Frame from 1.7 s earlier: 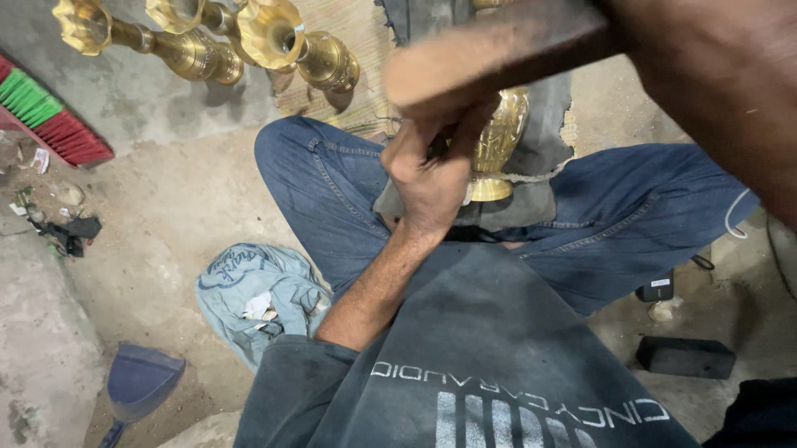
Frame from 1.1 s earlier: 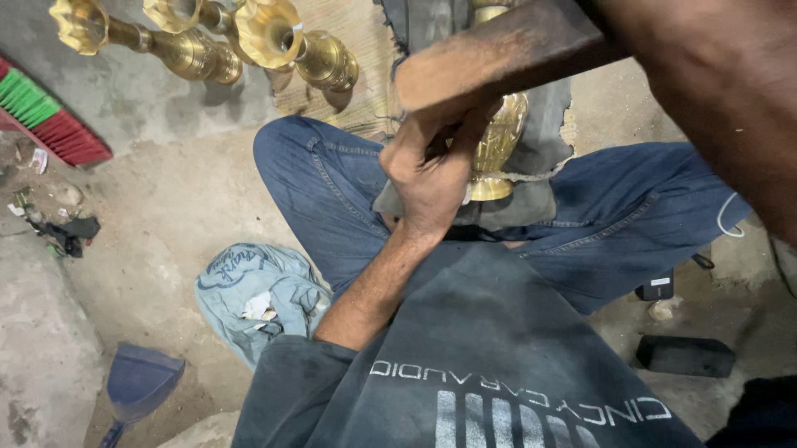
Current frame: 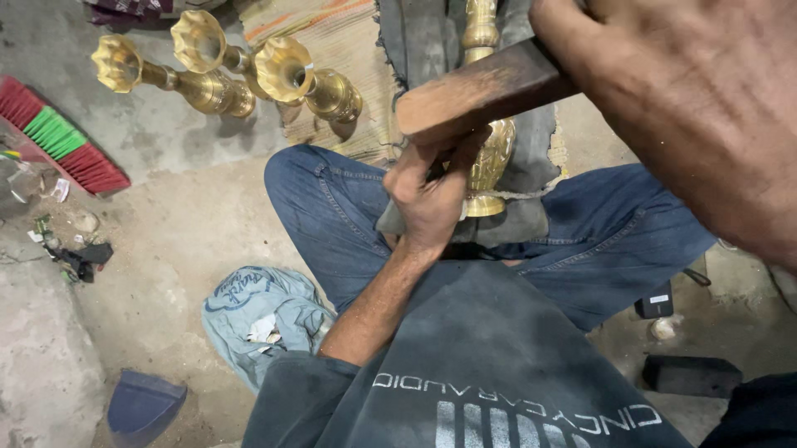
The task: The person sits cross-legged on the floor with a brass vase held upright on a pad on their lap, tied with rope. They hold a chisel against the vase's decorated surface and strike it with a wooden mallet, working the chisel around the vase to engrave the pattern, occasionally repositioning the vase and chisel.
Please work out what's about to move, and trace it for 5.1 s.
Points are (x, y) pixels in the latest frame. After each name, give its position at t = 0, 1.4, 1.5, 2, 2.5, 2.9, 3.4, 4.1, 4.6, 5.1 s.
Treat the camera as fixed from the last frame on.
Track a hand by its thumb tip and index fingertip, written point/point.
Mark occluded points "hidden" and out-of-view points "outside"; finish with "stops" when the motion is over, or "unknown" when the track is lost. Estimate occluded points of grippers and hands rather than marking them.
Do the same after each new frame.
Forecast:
wooden mallet stick: (498, 87) (483, 92) (475, 82) (474, 93) (485, 92) (470, 74) (485, 102) (492, 90) (493, 100) (485, 84)
right hand: (595, 52)/(573, 24) (588, 51)/(558, 24) (582, 55)/(552, 26) (602, 69)/(569, 37) (570, 42)/(549, 16) (575, 62)/(553, 36) (576, 77)/(562, 47) (576, 53)/(552, 29) (585, 67)/(564, 45) (573, 60)/(552, 35)

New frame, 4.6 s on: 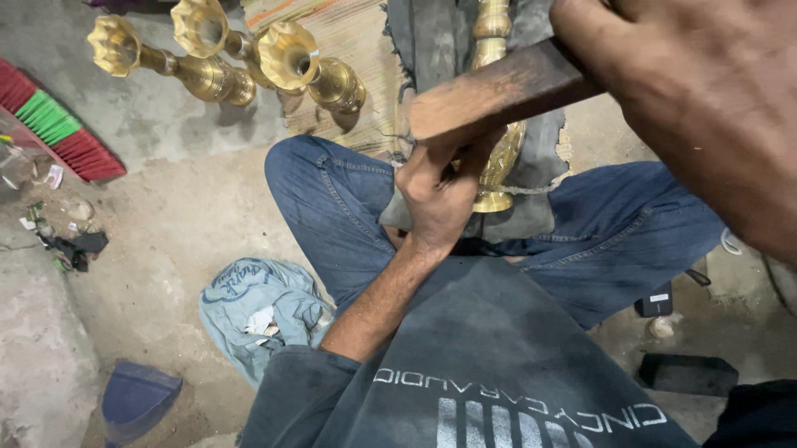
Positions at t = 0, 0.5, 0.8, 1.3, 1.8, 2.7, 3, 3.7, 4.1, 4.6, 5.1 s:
wooden mallet stick: (511, 91) (503, 73) (496, 87) (514, 86) (511, 95) (528, 83) (525, 80) (527, 96) (546, 86) (531, 95) (541, 101)
metal chisel: hidden (475, 126) hidden hidden hidden hidden hidden hidden (491, 117) stops
left hand: (487, 139)/(475, 123) (493, 136)/(478, 120) (494, 139)/(476, 123) (494, 137)/(479, 119) (487, 145)/(476, 124) (498, 133)/(485, 115) (497, 128)/(483, 108) (502, 132)/(486, 116) stops
right hand: (609, 58)/(589, 34) (597, 51)/(577, 23) (622, 58)/(603, 36) (621, 53)/(598, 34) (590, 65)/(582, 31) (627, 44)/(632, 21) (629, 47)/(627, 38) (615, 96)/(624, 76) (625, 84)/(627, 70) (618, 89)/(622, 69) (634, 96)/(636, 75)

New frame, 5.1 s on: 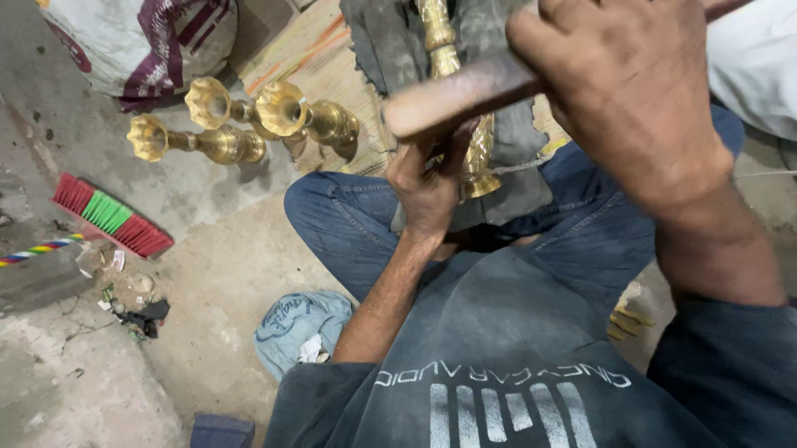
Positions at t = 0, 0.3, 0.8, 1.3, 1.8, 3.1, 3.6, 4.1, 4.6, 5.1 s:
wooden mallet stick: (479, 91) (479, 67) (500, 45) (509, 39) (510, 36) (522, 58) (514, 85) (505, 77) (497, 91) (492, 80)
metal chisel: (450, 120) (449, 122) (456, 99) (469, 94) (463, 94) (463, 113) (460, 119) (456, 125) stops
left hand: (469, 129)/(452, 115) (465, 132)/(452, 117) (464, 115)/(447, 94) (475, 115)/(461, 85) (471, 117)/(458, 88) (473, 129)/(459, 108) (466, 136)/(457, 117) (462, 141)/(454, 122) stops
right hand: (556, 65)/(548, 48) (554, 56)/(551, 45) (574, 39)/(572, 29) (594, 48)/(594, 23) (595, 58)/(595, 21) (600, 66)/(597, 55) (597, 70)/(592, 58) (575, 89)/(579, 65) (571, 81)/(571, 60) (558, 88)/(560, 57)

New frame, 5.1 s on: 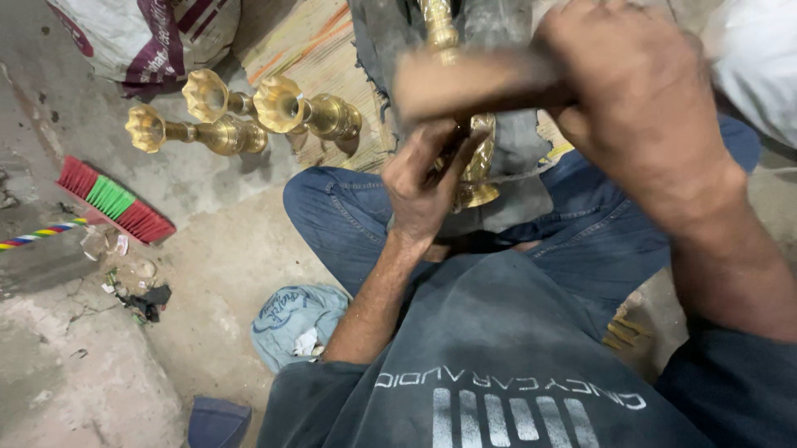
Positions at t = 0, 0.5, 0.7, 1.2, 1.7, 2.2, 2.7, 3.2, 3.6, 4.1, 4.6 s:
wooden mallet stick: (496, 81) (473, 77) (447, 75) (474, 73) (520, 44) (512, 83) (558, 53) (549, 48) (528, 66) (527, 65) (528, 55)
metal chisel: (463, 127) (431, 130) (413, 127) (413, 106) (459, 107) (464, 108) (470, 108) (470, 110) (459, 119) (462, 116) (466, 108)
engraved brass vase: (477, 132) (452, 116) (444, 120) (443, 125) (458, 131) stops
left hand: (472, 142)/(455, 125) (422, 149)/(415, 124) (417, 142)/(410, 121) (436, 123)/(422, 92) (467, 133)/(460, 96) (463, 132)/(461, 110) (470, 140)/(469, 105) (471, 137)/(469, 97) (464, 129)/(460, 92) stops
right hand: (566, 91)/(569, 59) (460, 139)/(480, 61) (432, 143)/(474, 63) (460, 142)/(490, 63) (508, 106)/(529, 44) (575, 83)/(560, 27) (597, 75)/(587, 24) (606, 70)/(592, 32) (618, 65)/(602, 34) (629, 56)/(611, 36) (618, 67)/(615, 40)

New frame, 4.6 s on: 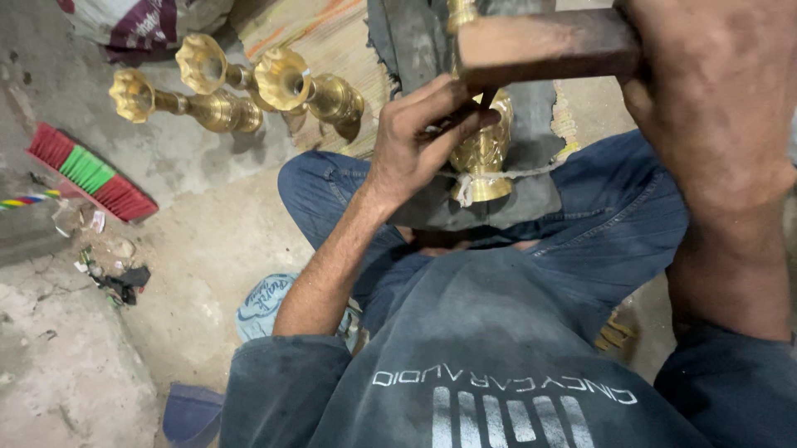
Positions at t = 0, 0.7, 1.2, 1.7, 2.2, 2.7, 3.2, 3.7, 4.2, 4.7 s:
wooden mallet stick: (558, 46) (564, 51) (581, 21) (548, 50) (555, 44) (617, 30) (572, 44) (569, 34) (573, 38) (643, 35)
right hand: (650, 65)/(653, 36) (650, 65)/(652, 35) (634, 58)/(647, 39) (619, 60)/(626, 44) (634, 72)/(638, 47) (622, 65)/(635, 35) (631, 62)/(645, 51) (628, 58)/(647, 60) (650, 79)/(648, 55) (633, 61)/(652, 28)

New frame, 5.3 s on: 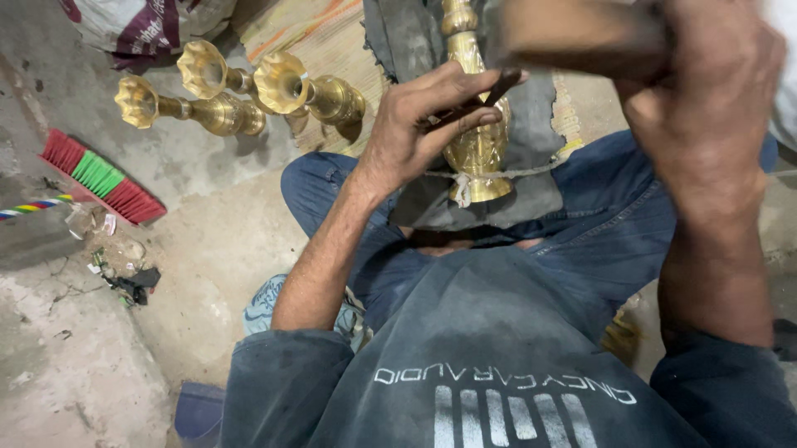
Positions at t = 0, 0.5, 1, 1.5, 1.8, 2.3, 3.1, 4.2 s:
wooden mallet stick: (592, 37) (593, 29) (578, 25) (558, 45) (596, 26) (642, 31) (582, 36) (615, 26)
metal chisel: (498, 90) (491, 69) (498, 85) (496, 91) (503, 82) (504, 83) (487, 78) (502, 74)
left hand: (489, 120)/(494, 79) (491, 113)/(490, 68) (493, 115)/(492, 69) (493, 116)/(496, 69) (497, 116)/(501, 70) (492, 121)/(493, 90) (494, 107)/(495, 61) (492, 110)/(492, 63)
right hand: (644, 79)/(645, 45) (666, 64)/(658, 46) (661, 60)/(654, 46) (631, 58)/(636, 37) (640, 67)/(638, 44) (642, 62)/(641, 36) (655, 65)/(653, 49) (652, 50)/(654, 30)

